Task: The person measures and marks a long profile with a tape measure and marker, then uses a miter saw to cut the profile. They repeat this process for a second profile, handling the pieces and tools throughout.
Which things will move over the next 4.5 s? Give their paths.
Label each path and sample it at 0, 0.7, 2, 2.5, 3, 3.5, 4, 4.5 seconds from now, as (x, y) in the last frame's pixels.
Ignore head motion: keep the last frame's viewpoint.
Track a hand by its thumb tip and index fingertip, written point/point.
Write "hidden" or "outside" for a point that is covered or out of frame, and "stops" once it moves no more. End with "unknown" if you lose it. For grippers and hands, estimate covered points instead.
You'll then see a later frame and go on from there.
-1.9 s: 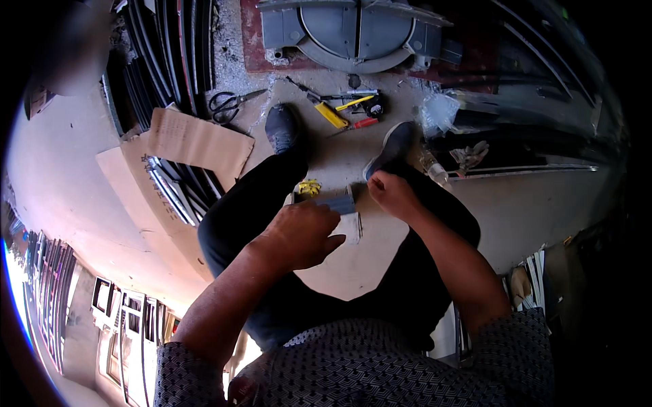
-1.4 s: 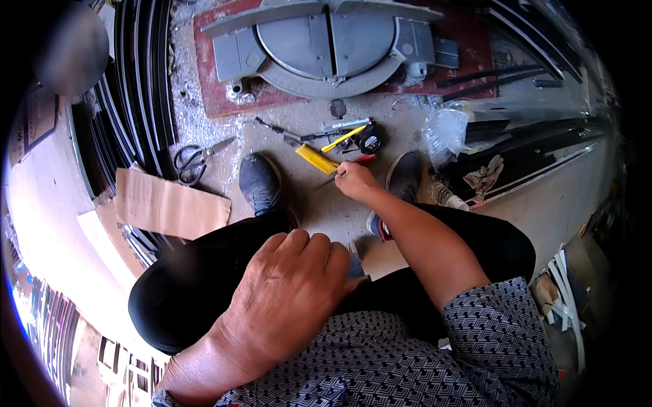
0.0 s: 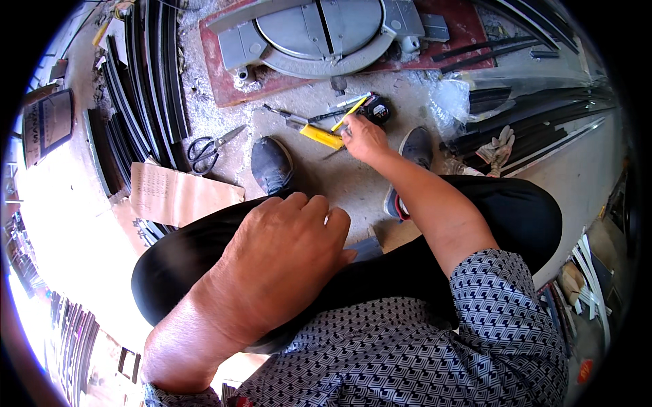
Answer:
red-handled screwdriver: (344, 148) (389, 140) (362, 156) (358, 139) (353, 123) stops
yellow utility knife: (319, 135) (313, 128) (338, 113) (324, 114) (330, 110) stops
thin yellow pen: (350, 112) (358, 106) (351, 91) stops
white marker pen: (352, 101) (357, 99) (360, 84) (360, 84) (360, 84) (360, 84) hidden hidden
left hand: (343, 257)/(327, 235) (355, 256)/(349, 229) (351, 262)/(344, 237) (353, 262)/(345, 239) (362, 257)/(352, 242) (381, 247)/(365, 213) (188, 129)/(188, 112) (213, 51)/(197, 37)
right hand: (343, 133)/(349, 124) (330, 136)/(327, 128) (368, 158)/(363, 153) (341, 130)/(337, 123) (303, 182)/(310, 181) (276, 199)/(281, 198) (356, 108)/(357, 117) (350, 80)/(347, 96)

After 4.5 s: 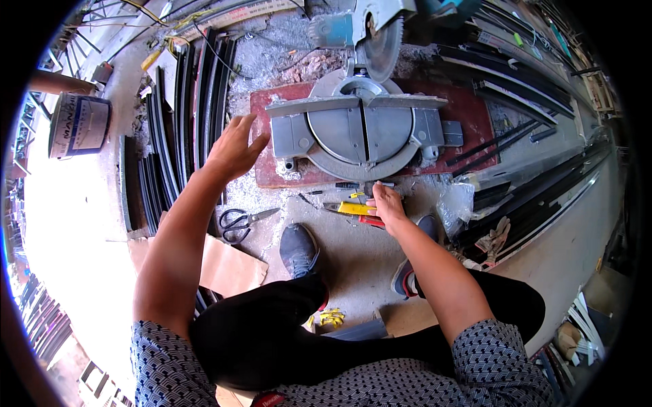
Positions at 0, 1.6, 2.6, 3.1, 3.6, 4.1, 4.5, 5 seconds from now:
left hand: (267, 135)/(252, 114) (278, 107)/(274, 107) (272, 109)/(268, 105) stops
right hand: (375, 180)/(369, 193) (359, 194)/(349, 205) (353, 189)/(341, 202) (363, 191)/(352, 205) (350, 190)/(340, 202) (351, 190)/(342, 203) (366, 191)/(358, 205) (328, 186)/(319, 199)

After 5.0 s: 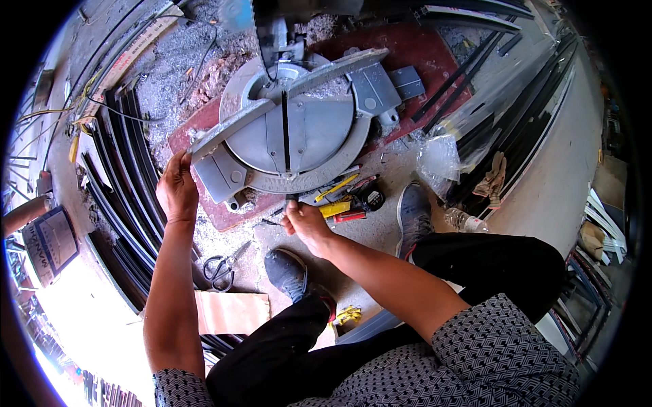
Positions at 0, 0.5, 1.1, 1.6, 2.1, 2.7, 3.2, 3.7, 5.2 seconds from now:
right hand: (287, 200)/(284, 216) (272, 201)/(265, 216) (272, 200)/(268, 216) (272, 201)/(267, 215) (258, 196)/(251, 208) (257, 198)/(252, 209) (248, 210)/(251, 214) (254, 206)/(258, 212) (348, 106)/(362, 113)

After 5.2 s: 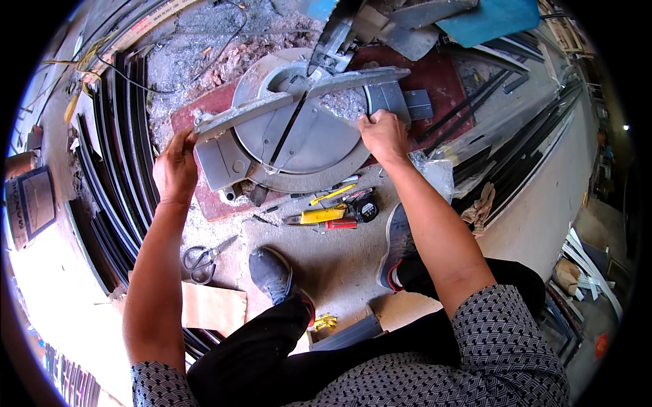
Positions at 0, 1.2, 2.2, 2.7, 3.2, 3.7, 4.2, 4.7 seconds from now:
right hand: (360, 116)/(371, 125) (327, 117)/(322, 110) (349, 121)/(342, 107) (347, 110)/(355, 93) (327, 124)/(325, 103) (349, 112)/(357, 94) (355, 95)/(363, 90) (357, 93)/(361, 92)

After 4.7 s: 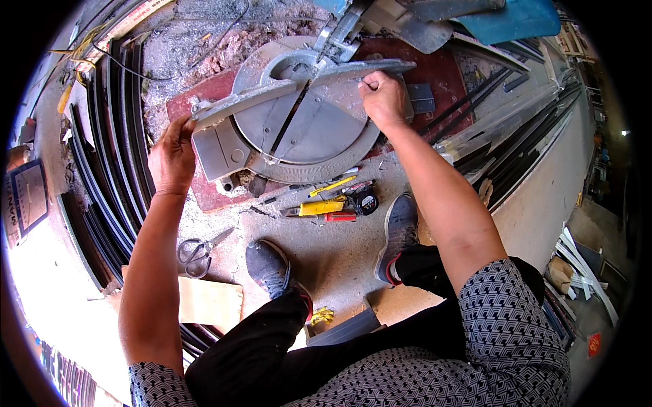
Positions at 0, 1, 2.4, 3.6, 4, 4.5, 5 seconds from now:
left hand: (191, 122)/(188, 117) (193, 123)/(189, 117) (293, 67)/(283, 67) (279, 34)/(275, 35) (280, 59)/(274, 55) (293, 60)/(287, 52) (302, 63)/(293, 54)
right hand: (359, 84)/(364, 83) (371, 91)/(374, 78) (388, 186)/(390, 182) (402, 209)/(407, 205) stops

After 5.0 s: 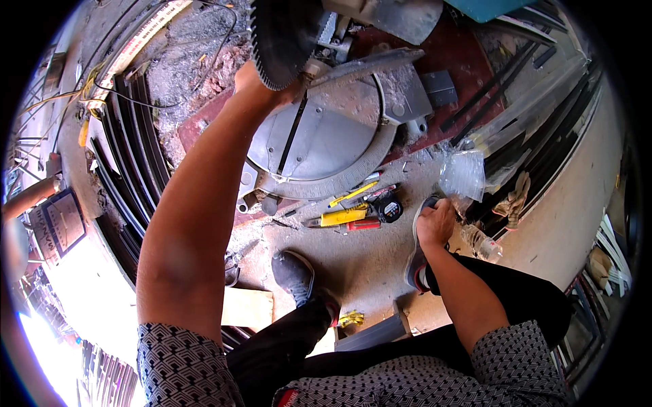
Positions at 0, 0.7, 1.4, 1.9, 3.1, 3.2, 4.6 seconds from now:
left hand: (299, 71)/(289, 61) (285, 78)/(284, 67) (172, 109)/(164, 106) (225, 276)/(218, 273) outside/(262, 398) outside/(262, 397) (271, 402)/(258, 392)
right hand: (432, 208)/(438, 206) (432, 208)/(437, 206) (432, 205)/(437, 203) (423, 202)/(434, 199) (351, 191)/(353, 184) (349, 183)/(351, 176) (335, 203)/(335, 199)

